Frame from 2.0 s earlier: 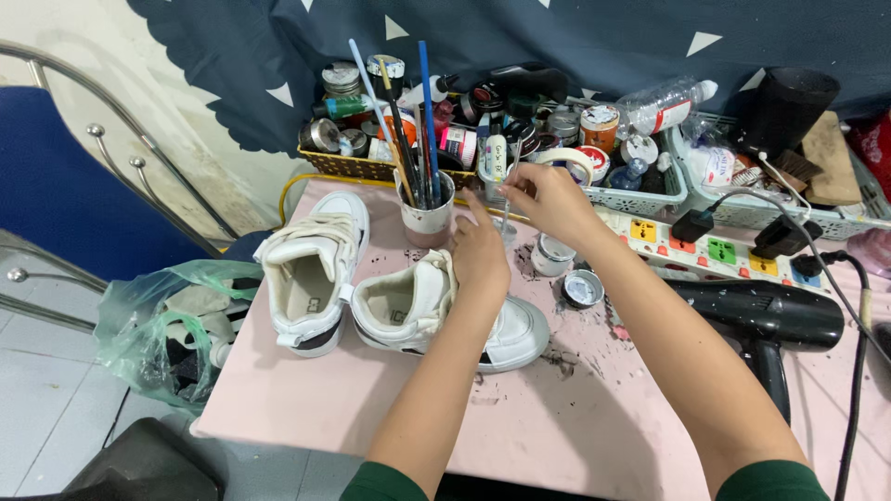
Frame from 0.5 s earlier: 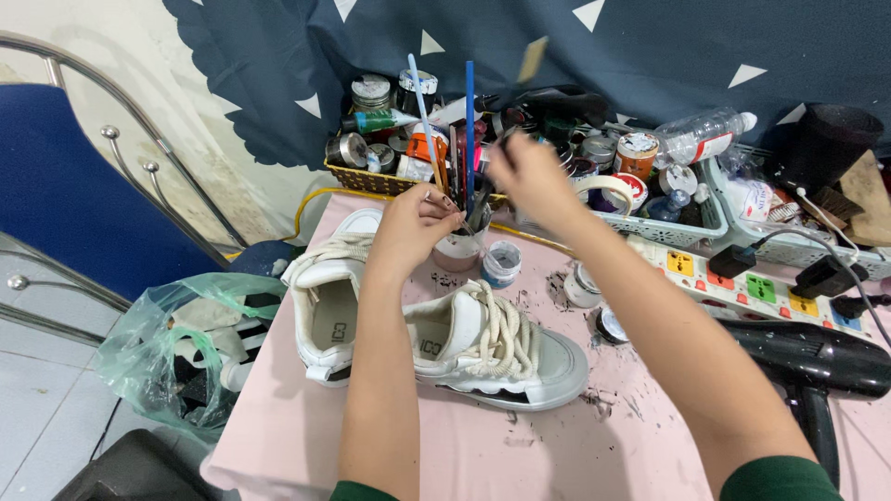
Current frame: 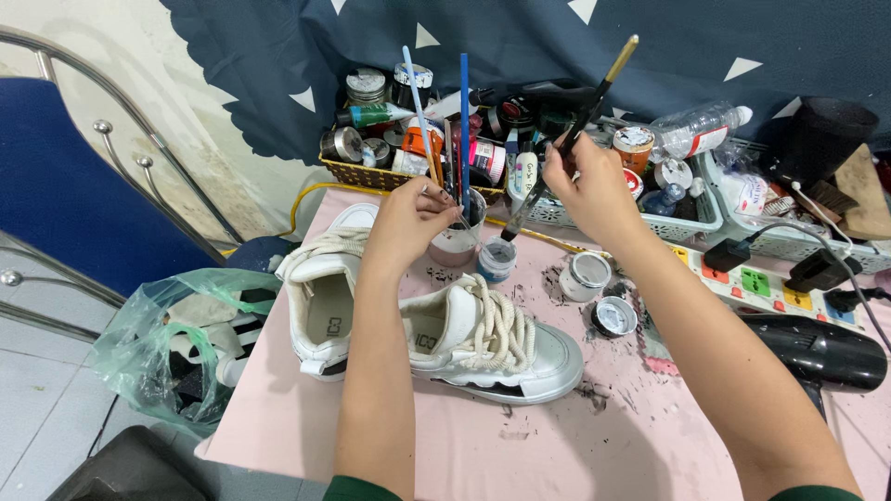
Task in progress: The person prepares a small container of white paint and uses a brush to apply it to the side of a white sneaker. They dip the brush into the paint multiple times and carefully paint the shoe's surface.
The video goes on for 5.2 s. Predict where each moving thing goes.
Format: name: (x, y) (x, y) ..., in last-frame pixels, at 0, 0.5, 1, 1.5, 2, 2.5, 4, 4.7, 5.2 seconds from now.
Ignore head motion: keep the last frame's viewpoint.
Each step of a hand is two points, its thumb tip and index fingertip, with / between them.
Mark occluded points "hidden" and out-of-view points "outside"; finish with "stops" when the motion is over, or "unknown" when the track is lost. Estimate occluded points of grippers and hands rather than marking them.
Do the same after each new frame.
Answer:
small jar of grey-white paint: (496, 260) (496, 260) (496, 260) (496, 260) (496, 260) (496, 260) (637, 317) (649, 375) (652, 384)
thin clear-handled paintbrush: (461, 220) (464, 217) (463, 214) (464, 216) (470, 215) (524, 230) outside outside (826, 403)
black paintbrush with gold-tipped handle: (574, 134) (509, 138) (569, 107) (573, 106) (412, 202) stops
left hand: (456, 212)/(442, 204) (459, 211)/(446, 191) (461, 210)/(445, 184) (461, 210)/(446, 187) (469, 211)/(453, 188) (509, 234)/(488, 209) (628, 350)/(630, 287) (665, 400)/(655, 344) (681, 416)/(653, 357)
right hand: (547, 156)/(554, 153) (488, 163)/(500, 164) (546, 121)/(552, 127) (531, 126)/(543, 141) (490, 193)/(504, 179) (529, 227)/(535, 222) (747, 352)/(747, 352) (733, 396)/(750, 402) (722, 377)/(730, 380)

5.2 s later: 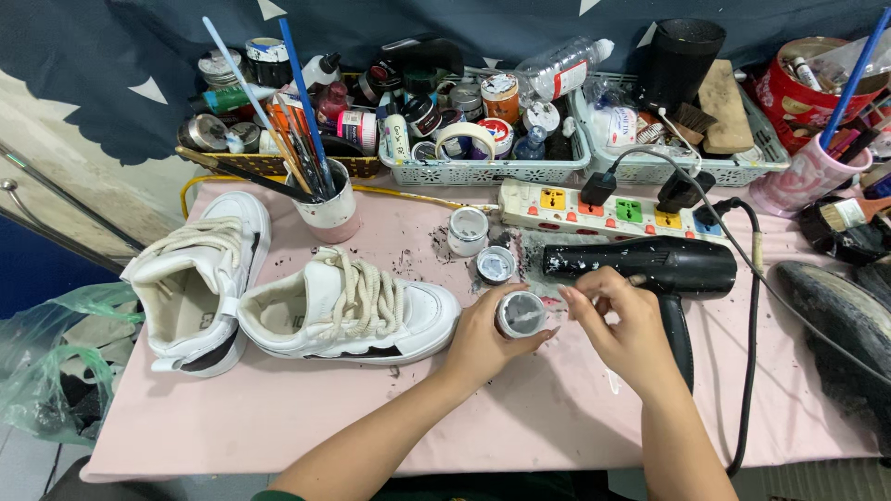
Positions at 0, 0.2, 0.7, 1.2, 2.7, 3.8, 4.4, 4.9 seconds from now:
small jar of grey-white paint: (521, 315) (522, 324) (503, 293) (494, 285) stops
thin clear-handled paintbrush: (574, 298) (572, 296) (535, 240) stops
black hair dryer: (660, 266) (660, 266) (660, 268) (688, 272) stops
paint-stained grey cloth with pink edge: (546, 285) (546, 285) (546, 285) (546, 285) (564, 306) (559, 293) (597, 301) (593, 320)
left hand: (548, 338)/(523, 289) (548, 348)/(514, 302) (520, 309)/(469, 260) (515, 303)/(462, 256) (580, 387)/(582, 363) (584, 390)/(555, 290) (570, 432)/(586, 395) (552, 355)/(569, 331)
right hand: (569, 295)/(576, 295) (564, 295)/(566, 292) (640, 323)/(688, 302) (672, 329)/(716, 312) (570, 343)/(561, 325) (583, 311)/(581, 298) (640, 342)/(630, 327) (625, 363)/(618, 338)

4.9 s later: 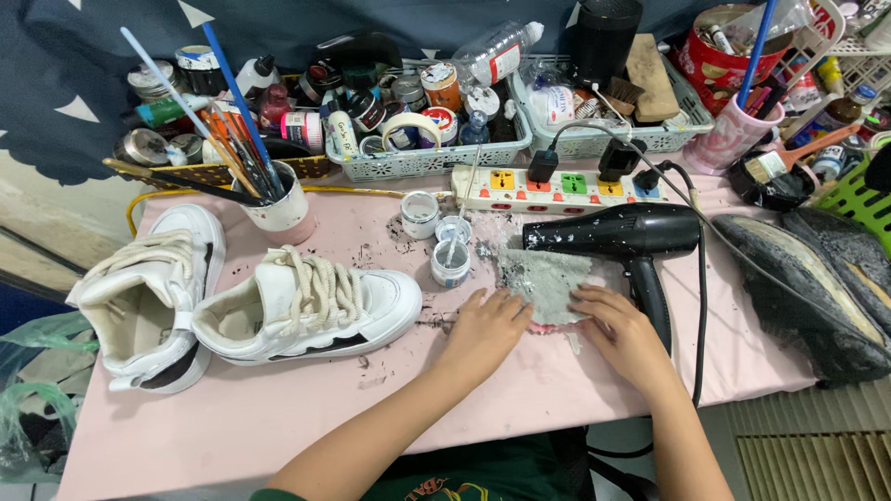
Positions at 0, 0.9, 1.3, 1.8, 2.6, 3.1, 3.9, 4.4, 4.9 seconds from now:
thin clear-handled paintbrush: (465, 203) (463, 206) (506, 269) (520, 254) (498, 268) stops
left hand: (512, 327)/(526, 302) (459, 286)/(431, 247) (454, 284)/(435, 242) (459, 279)/(431, 243) (446, 285)/(431, 238) stops
right hand: (580, 324)/(572, 303) (463, 206)/(470, 206) (512, 258)/(543, 273) (582, 248)/(578, 205) (490, 261)/(487, 262) (484, 264)/(484, 266) (480, 263)/(483, 268) (487, 259)/(489, 264) (487, 259)/(487, 262)

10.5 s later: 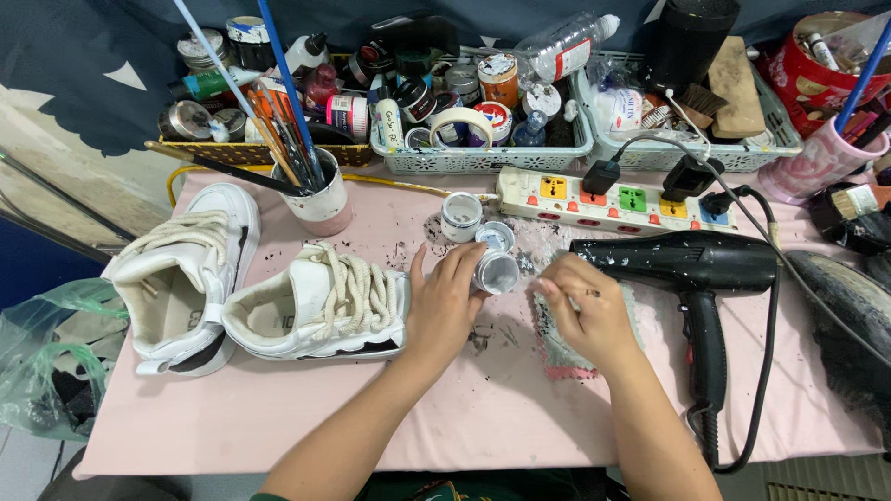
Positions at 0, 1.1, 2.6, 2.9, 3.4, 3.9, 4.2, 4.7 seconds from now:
small jar of grey-white paint: (497, 273) (504, 290) (491, 286) (494, 286) (500, 283) stops
thin clear-handled paintbrush: (548, 285) (547, 281) (503, 263) (526, 268) (558, 286) (590, 292) (626, 304) (584, 324)
left hand: (484, 298)/(482, 245) (515, 317)/(471, 240) (503, 313)/(458, 243) (506, 313)/(460, 244) (496, 311)/(477, 263) (491, 310)/(479, 262) (491, 311)/(477, 263) (475, 302)/(486, 256)
right hand: (541, 279)/(537, 285) (542, 270)/(544, 284) (501, 255)/(506, 254) (519, 262)/(520, 268) (553, 285)/(551, 287) (575, 288)/(574, 291) (607, 295)/(601, 302) (577, 317)/(577, 322)

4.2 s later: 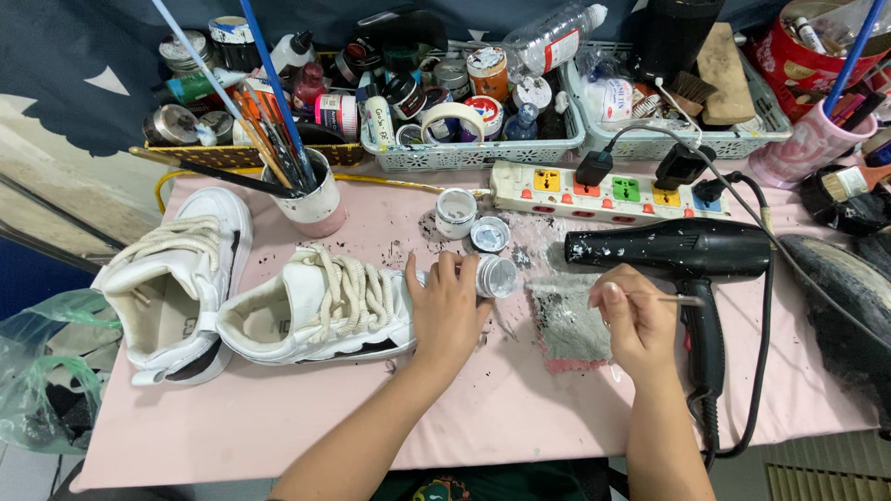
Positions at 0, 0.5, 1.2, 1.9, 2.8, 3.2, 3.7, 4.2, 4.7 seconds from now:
small jar of grey-white paint: (496, 277) (498, 281) (507, 278) (514, 281) (513, 280) (508, 276) (507, 278) (510, 286) (510, 288)
thin clear-handled paintbrush: (621, 294) (580, 314) (603, 315) (596, 337) (633, 310) (628, 302) (640, 303) (634, 290) (626, 293)
left hand: (488, 306)/(473, 259) (472, 297)/(481, 251) (492, 306)/(491, 252) (485, 299)/(506, 255) (499, 310)/(502, 258) (495, 306)/(491, 253) (495, 307)/(492, 257) (510, 314)/(490, 259) (500, 316)/(491, 264)
right hand: (602, 285)/(596, 293) (574, 308)/(574, 313) (611, 303)/(598, 310) (585, 323)/(586, 329) (652, 300)/(633, 310) (649, 291)/(632, 303) (646, 290)/(630, 301) (632, 277)/(619, 286) (646, 260)/(627, 300)

